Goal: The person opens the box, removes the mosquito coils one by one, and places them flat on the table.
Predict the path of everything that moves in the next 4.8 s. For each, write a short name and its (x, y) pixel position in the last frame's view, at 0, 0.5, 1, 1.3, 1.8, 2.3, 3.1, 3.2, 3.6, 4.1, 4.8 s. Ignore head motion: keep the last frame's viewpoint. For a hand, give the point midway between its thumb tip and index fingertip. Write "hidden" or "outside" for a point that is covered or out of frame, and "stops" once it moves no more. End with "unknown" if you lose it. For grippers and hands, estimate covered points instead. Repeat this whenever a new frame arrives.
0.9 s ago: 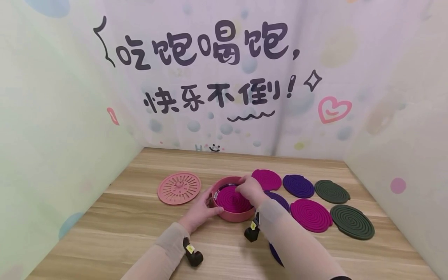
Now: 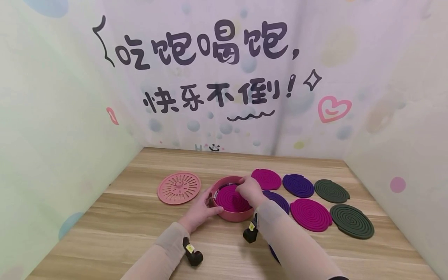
magenta mosquito coil: (233, 199) (233, 197) (232, 195) (232, 195) (231, 194) (231, 194) (232, 194) (233, 193) (234, 191) (246, 187) (271, 195)
right hand: (237, 187) (237, 184) (237, 182) (238, 183) (237, 183) (236, 183) (237, 182) (238, 182) (242, 180) (255, 178) (280, 186)

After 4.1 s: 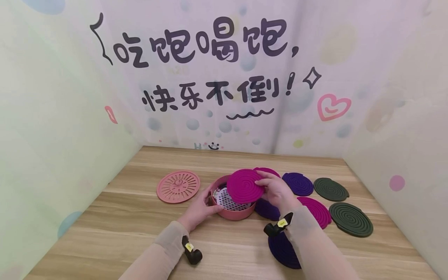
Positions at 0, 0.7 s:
magenta mosquito coil: (246, 186) (270, 194)
right hand: (254, 177) (280, 184)

